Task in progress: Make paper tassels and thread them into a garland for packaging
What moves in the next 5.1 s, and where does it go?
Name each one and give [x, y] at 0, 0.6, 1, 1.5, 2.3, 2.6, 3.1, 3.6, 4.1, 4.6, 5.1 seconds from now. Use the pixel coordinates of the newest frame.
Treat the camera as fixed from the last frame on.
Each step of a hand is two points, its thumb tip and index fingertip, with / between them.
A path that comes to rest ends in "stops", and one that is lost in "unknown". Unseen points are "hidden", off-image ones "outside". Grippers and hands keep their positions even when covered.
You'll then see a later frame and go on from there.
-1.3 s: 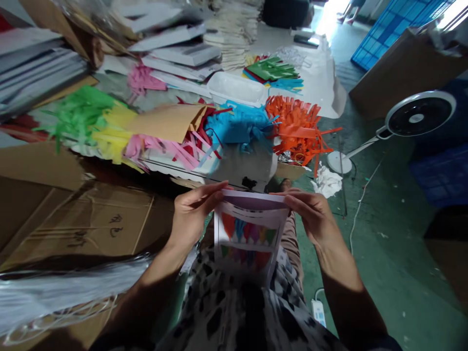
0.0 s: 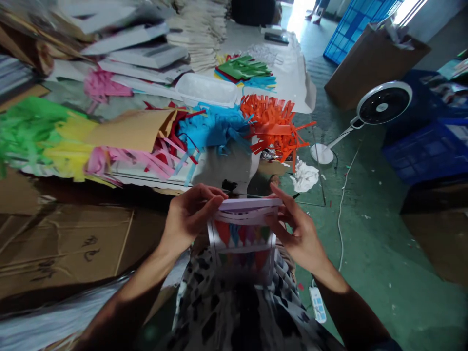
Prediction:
white printed tassel garland package: [244, 241] [234, 239] [233, 241] [233, 242] [227, 239] [226, 241] [228, 240] [230, 239] [226, 242] stops
left hand: [223, 198]/[219, 206] [245, 204]/[258, 193] [246, 204]/[259, 194] [242, 205]/[254, 196] [243, 205]/[257, 195] [240, 201]/[255, 194] [241, 204]/[256, 196] [242, 201]/[260, 194] [247, 202]/[256, 199] [241, 203]/[255, 196] [240, 201]/[249, 201]
right hand: [270, 218]/[274, 184] [256, 219]/[262, 193] [251, 218]/[250, 202] [254, 216]/[250, 207] [234, 232]/[257, 192] [246, 224]/[257, 192] [250, 223]/[260, 190] [251, 219]/[263, 189] [248, 222]/[257, 190] [246, 220]/[254, 192] [245, 220]/[252, 189]

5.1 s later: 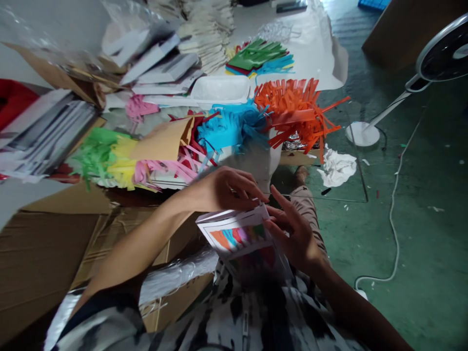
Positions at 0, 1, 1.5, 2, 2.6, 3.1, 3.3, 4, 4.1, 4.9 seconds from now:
white printed tassel garland package: [245, 244] [254, 240] [240, 228] [227, 240] [229, 240] [223, 231] [234, 242] [238, 245] stops
left hand: [258, 204]/[268, 203] [256, 211]/[277, 190] [251, 195]/[259, 189] [217, 218]/[225, 214] [218, 214]/[226, 197] [227, 204]/[236, 176] [234, 208]/[242, 180] [223, 223]/[229, 198] [222, 225]/[228, 202] [219, 217]/[215, 198]
right hand: [265, 222]/[271, 188] [272, 214]/[276, 187] [266, 208]/[271, 170] [241, 218]/[238, 180] [242, 212]/[237, 182] [245, 203]/[234, 182] [251, 210]/[242, 192] [250, 208]/[243, 183] [246, 206]/[241, 185] [256, 204]/[253, 180]

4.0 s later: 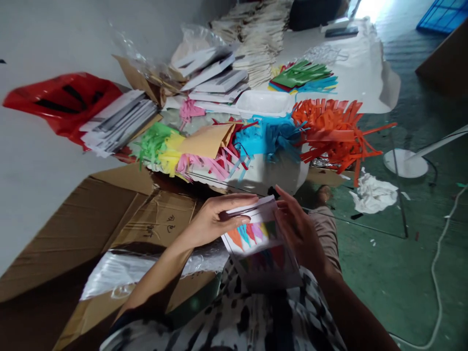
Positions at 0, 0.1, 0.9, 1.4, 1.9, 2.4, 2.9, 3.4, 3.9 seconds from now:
white printed tassel garland package: [261, 245] [261, 244] [260, 246] [257, 247] [255, 246] [255, 247] [259, 246] [263, 238] [276, 208]
left hand: [250, 221]/[259, 200] [251, 223]/[260, 203] [246, 215]/[246, 197] [258, 201]/[260, 199] [271, 205]/[277, 203] [268, 207]/[277, 207] [265, 214]/[275, 199] [250, 203]/[257, 189] [260, 161]/[267, 151]
right hand: [276, 214]/[274, 189] [274, 211]/[271, 190] [283, 211]/[284, 188] [274, 217]/[268, 195] [273, 218]/[276, 188] [273, 216]/[275, 188] [279, 215]/[273, 201] [288, 200]/[286, 194] [302, 160]/[307, 156]

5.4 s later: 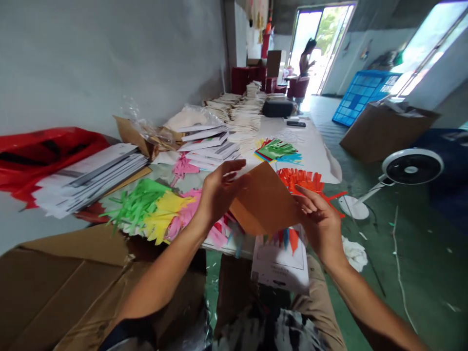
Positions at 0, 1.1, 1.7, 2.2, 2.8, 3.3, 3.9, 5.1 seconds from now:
white printed tassel garland package: [280, 258] [280, 258] [280, 258] [280, 258] [280, 258] [286, 243] [304, 304] [307, 310]
tan sticker sheet: [265, 200] [334, 226] [334, 227] [332, 228] [212, 201] [206, 204] stops
left hand: [248, 177]/[248, 164] [372, 199]/[358, 208] unknown
right hand: [292, 206]/[295, 190] [378, 225]/[376, 208] [375, 222]/[372, 206] [369, 224]/[366, 215] [331, 209]/[330, 210] [312, 222]/[308, 225] [347, 285]/[345, 284] [327, 271]/[323, 272]

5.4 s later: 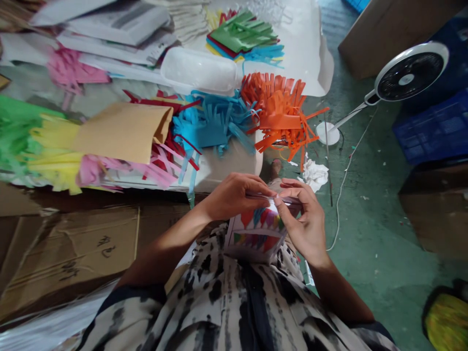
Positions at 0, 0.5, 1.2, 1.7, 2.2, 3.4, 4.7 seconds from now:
white printed tassel garland package: [256, 230] [256, 230] [256, 229] [257, 230] [246, 211] outside outside
tan sticker sheet: [124, 133] [124, 133] [124, 133] [124, 133] [124, 133] [124, 133] [114, 120]
left hand: [271, 204]/[279, 198] [273, 204]/[279, 200] [273, 202]/[277, 200] [268, 199]/[271, 197] [233, 216]/[238, 173] outside [112, 207]/[127, 211]
right hand: [278, 198]/[278, 198] [278, 201]/[281, 199] [278, 196]/[278, 197] [278, 194]/[283, 178] [273, 187]/[271, 182] [234, 175]/[230, 171] [146, 135]/[128, 126]

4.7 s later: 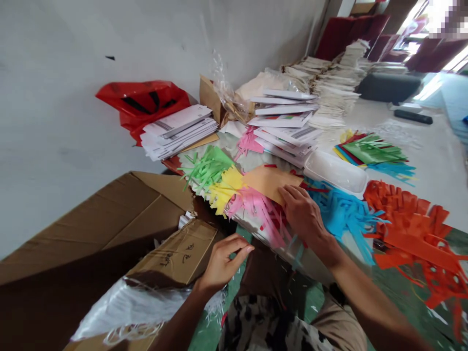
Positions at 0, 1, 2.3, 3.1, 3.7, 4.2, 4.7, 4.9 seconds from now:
tan sticker sheet: [271, 182] [288, 184] stops
orange fringed tissue sheet: hidden hidden [466, 242] hidden outside outside outside [426, 305]
left hand: [251, 247]/[252, 253] [384, 290]/[394, 298] [417, 226]/[428, 227] unknown
right hand: [287, 200]/[277, 189] outside outside unknown

